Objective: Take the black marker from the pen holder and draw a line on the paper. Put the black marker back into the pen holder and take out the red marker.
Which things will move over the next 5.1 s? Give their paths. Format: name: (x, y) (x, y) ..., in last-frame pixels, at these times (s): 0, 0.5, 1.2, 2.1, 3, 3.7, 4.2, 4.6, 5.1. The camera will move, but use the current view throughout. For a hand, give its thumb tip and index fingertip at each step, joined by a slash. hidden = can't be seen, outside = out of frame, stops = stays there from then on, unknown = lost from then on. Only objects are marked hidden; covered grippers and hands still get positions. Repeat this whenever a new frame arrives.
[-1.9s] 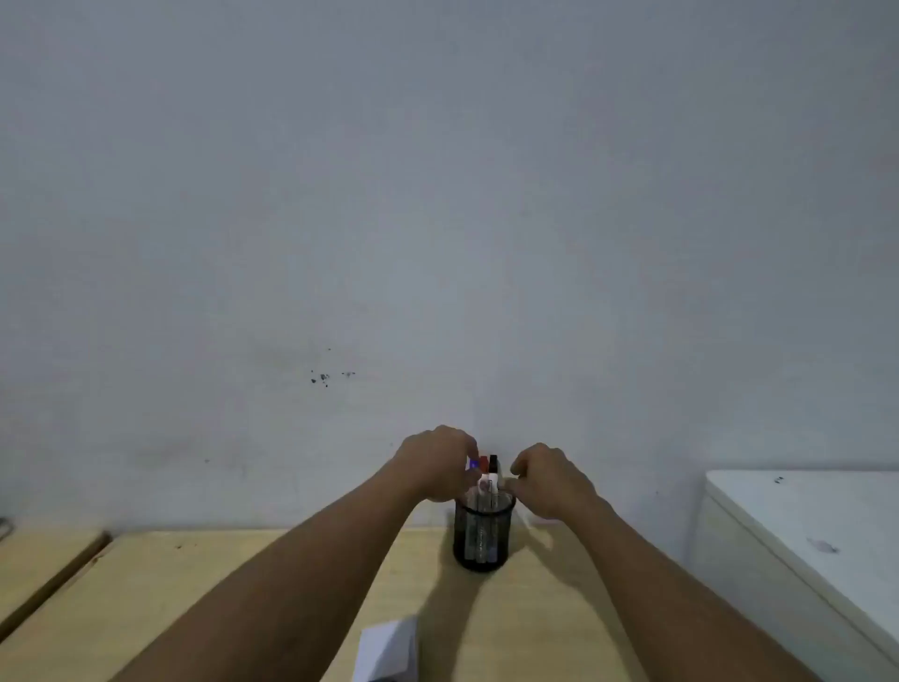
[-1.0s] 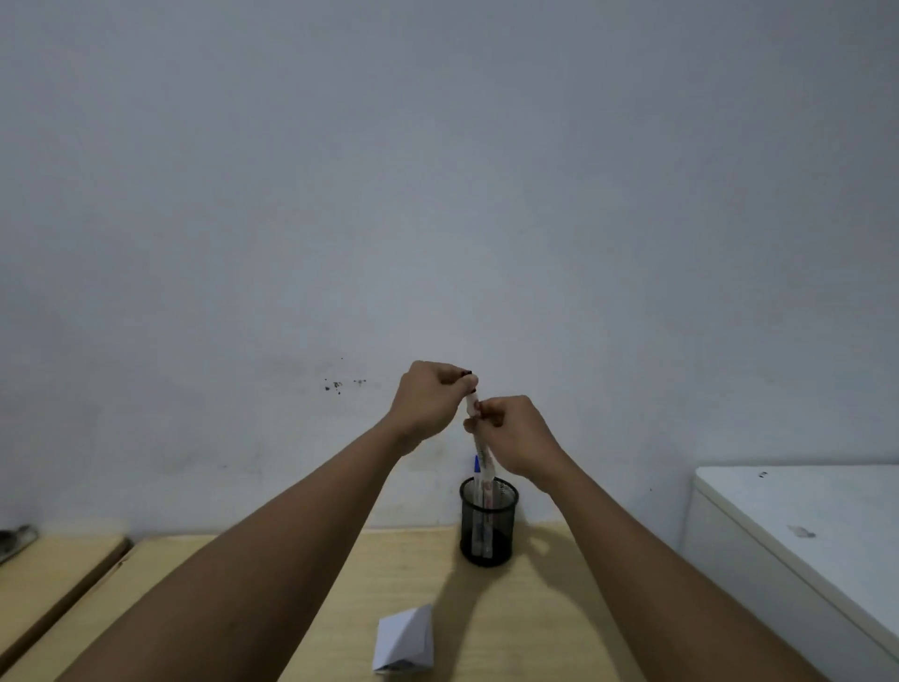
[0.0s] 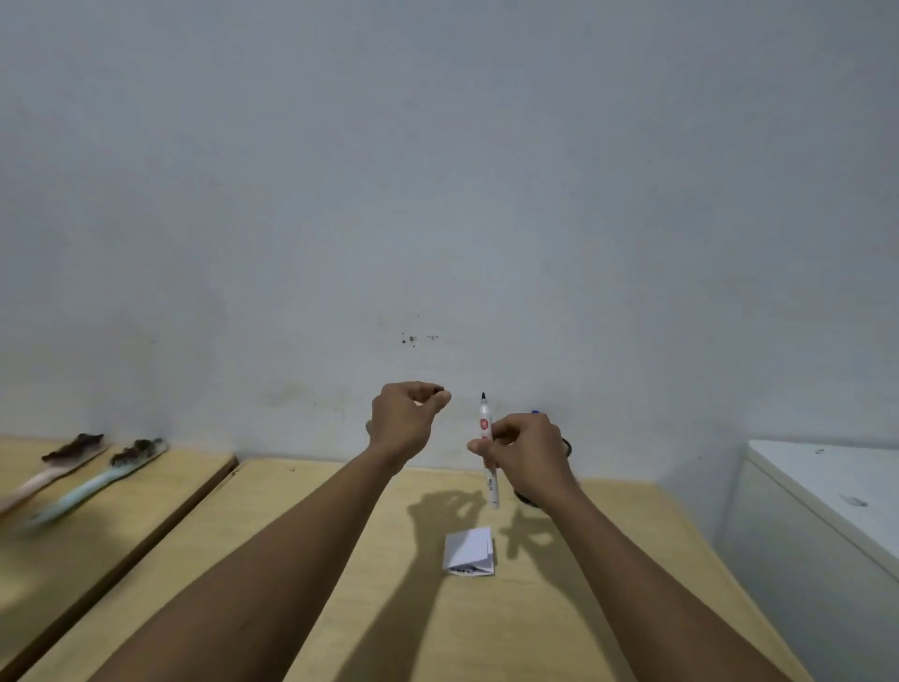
black marker: (489, 450) (494, 495) (479, 489) (478, 498) (505, 485) (532, 433) (576, 404) (570, 371) (572, 384)
black marker cap: (438, 391) (427, 445) (413, 514) (414, 513) (413, 509) (470, 453) (516, 423) (525, 378) (574, 353)
left hand: (449, 390)/(447, 393) (418, 510)/(419, 515) (447, 549)/(449, 540) (452, 552)/(441, 540) (450, 545)/(439, 535) (467, 456)/(471, 452) (518, 429)/(519, 416) (529, 382)/(527, 372) (545, 366)/(546, 357)
right hand: (470, 445)/(484, 449) (487, 476)/(494, 471) (456, 496)/(458, 509) (457, 501)/(457, 523) (483, 485)/(479, 497) (506, 428)/(498, 445) (540, 392)/(534, 419) (567, 364)/(564, 394) (564, 377)/(570, 359)

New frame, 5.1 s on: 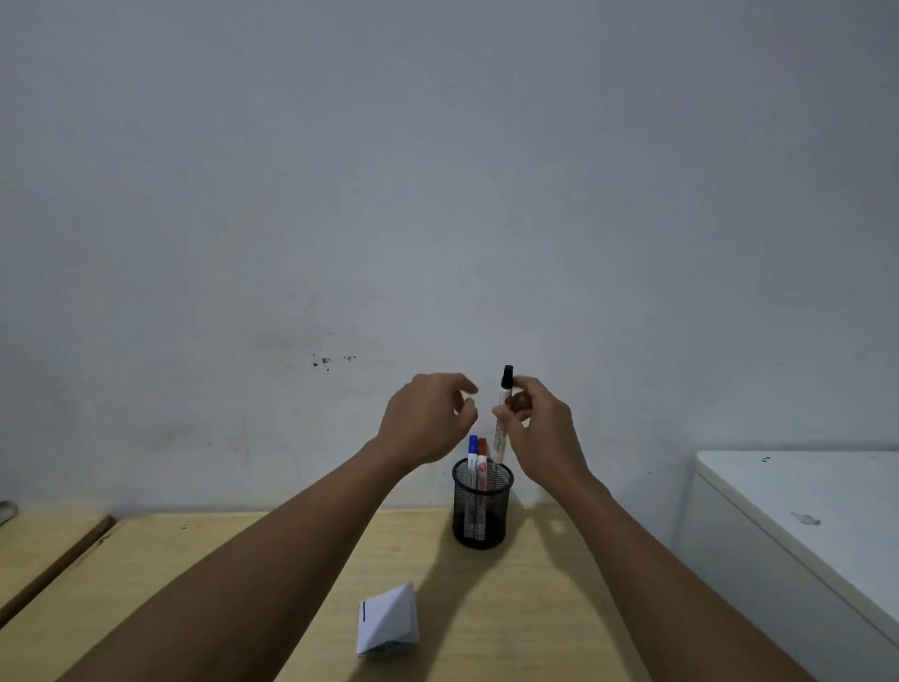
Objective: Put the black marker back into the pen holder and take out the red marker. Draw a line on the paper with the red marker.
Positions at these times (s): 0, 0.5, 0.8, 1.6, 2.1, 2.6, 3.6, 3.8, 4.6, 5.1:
black marker: (503, 418) (492, 465) (491, 483) (483, 487) stops
red marker: (482, 488) (482, 488) (480, 484) (416, 393) (420, 503) (401, 546) (406, 549) (397, 553) (395, 565) (392, 570)
black marker cap: (507, 377) (495, 428) (492, 444) stops
red marker cap: (482, 446) (482, 446) (461, 431) (381, 373) (370, 474) (358, 511) (322, 585) (315, 599) hidden hidden
left hand: (474, 393)/(477, 382) (477, 452)/(481, 442) (480, 442)/(480, 435) (373, 361)/(380, 359) (360, 455)/(372, 463) (361, 492)/(364, 508) (355, 622)/(342, 606) (364, 638)/(362, 619) (361, 627)/(357, 614) (359, 628)/(357, 616)
right hand: (498, 405)/(504, 382) (488, 456)/(491, 419) (499, 448)/(490, 430) (453, 392)/(467, 380) (397, 476)/(395, 468) (376, 526)/(378, 508) (381, 555)/(385, 557) (376, 563)/(378, 580) (376, 573)/(381, 590) (377, 581)/(387, 606)

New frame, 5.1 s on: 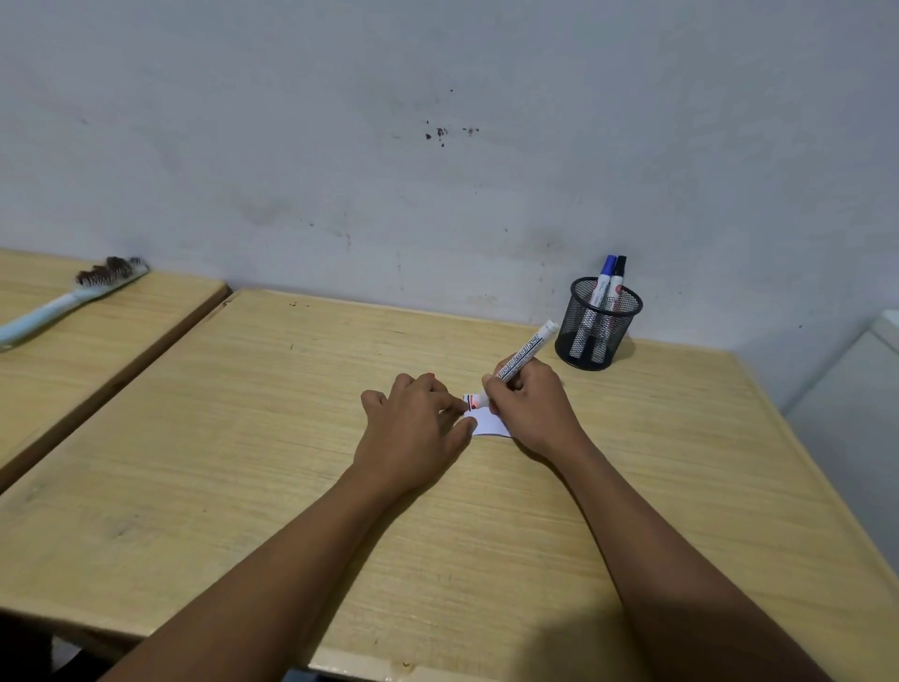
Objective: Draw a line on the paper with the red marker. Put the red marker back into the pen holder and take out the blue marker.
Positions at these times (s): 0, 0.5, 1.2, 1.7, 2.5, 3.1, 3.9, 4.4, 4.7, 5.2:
red marker: (515, 364) (575, 341) (731, 268) (857, 235) (813, 145) (716, 204) (655, 282) (637, 296) stops
blue marker: (594, 305) (594, 305) (594, 305) (594, 305) (594, 305) (594, 305) (617, 289) (624, 235) (631, 129) (645, 229)
red marker cap: hidden hidden (523, 289) (575, 276) (666, 160) (695, 189) (639, 265) (628, 268) stops
blue marker cap: (610, 264) (610, 264) (610, 264) (610, 264) (610, 264) (610, 264) (612, 264) (589, 215) (528, 151) (503, 236)
left hand: (470, 411)/(464, 403) (458, 385)/(452, 376) (514, 287)/(523, 280) (573, 271)/(577, 282) (678, 166)/(669, 138) (618, 263)/(603, 235) (612, 274)/(602, 257) (599, 218)/(595, 207) (543, 146)/(544, 148) (513, 226)/(516, 234)
right hand: (487, 377)/(495, 399) (525, 340)/(526, 357) (591, 266)/(585, 287) (608, 236)/(594, 273) (642, 207)/(658, 193) (658, 228)/(690, 171) (635, 274)/(633, 245) (643, 249)/(646, 221) (646, 190)/(626, 211) (554, 231)/(548, 238)

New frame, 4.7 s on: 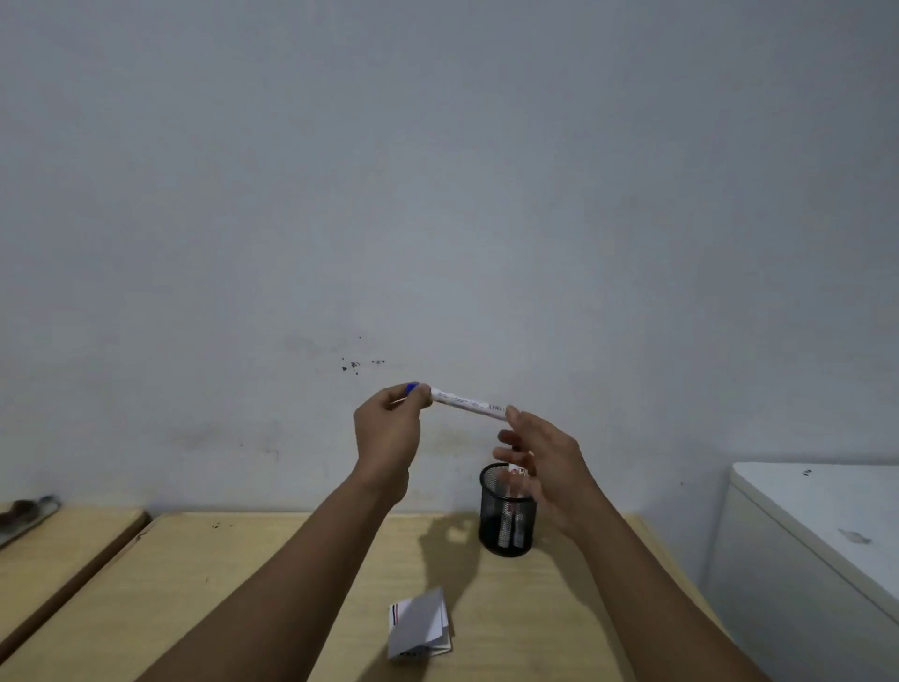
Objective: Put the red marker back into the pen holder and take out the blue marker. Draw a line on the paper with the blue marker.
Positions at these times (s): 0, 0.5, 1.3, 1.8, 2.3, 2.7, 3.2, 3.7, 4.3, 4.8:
blue marker: (458, 401) (416, 568) (446, 615) (437, 603) (415, 585) (414, 588) (411, 588) (415, 586) (411, 593) (451, 576)
blue marker cap: (413, 389) (387, 474) (354, 542) (344, 616) (344, 615) (346, 616) (347, 612) (347, 610) (347, 610) (321, 607)
left hand: (424, 384)/(425, 385) (398, 460)/(404, 461) (372, 532)/(364, 530) (358, 607)/(352, 600) (397, 645)/(397, 638) (397, 647)/(392, 643) (390, 643)/(387, 662) (390, 645)/(386, 665) (388, 643)/(381, 667) (394, 640)/(388, 626)
right hand: (505, 409)/(502, 417) (430, 460)/(427, 465) (443, 516)/(450, 493) (439, 543)/(443, 532) (418, 558)/(420, 572) (417, 575)/(422, 586) (415, 574)/(420, 585) (417, 575)/(420, 592) (418, 584)/(424, 608) (453, 546)/(449, 560)

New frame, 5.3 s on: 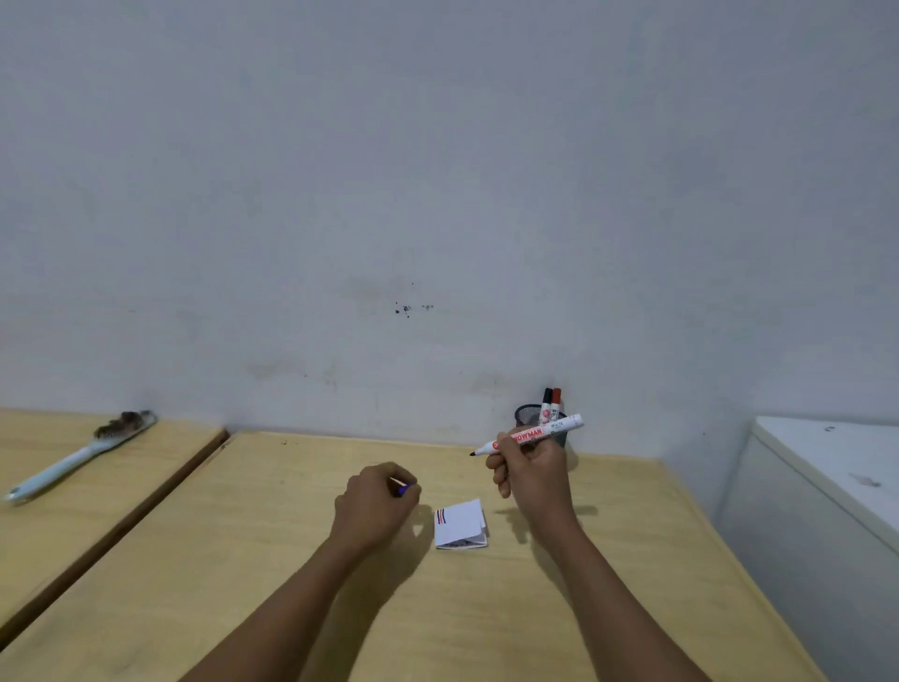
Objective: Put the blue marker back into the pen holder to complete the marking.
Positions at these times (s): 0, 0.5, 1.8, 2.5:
blue marker: (528, 436) (532, 417) (564, 379) (552, 428)
blue marker cap: (402, 488) (480, 443) (580, 344) (554, 394)
left hand: (417, 485)/(419, 488) (482, 449)/(486, 440) (519, 461)/(488, 428) (510, 501)/(501, 447)
right hand: (500, 436)/(498, 451) (499, 417)/(495, 440) (564, 370)/(583, 334) (556, 399)/(557, 378)

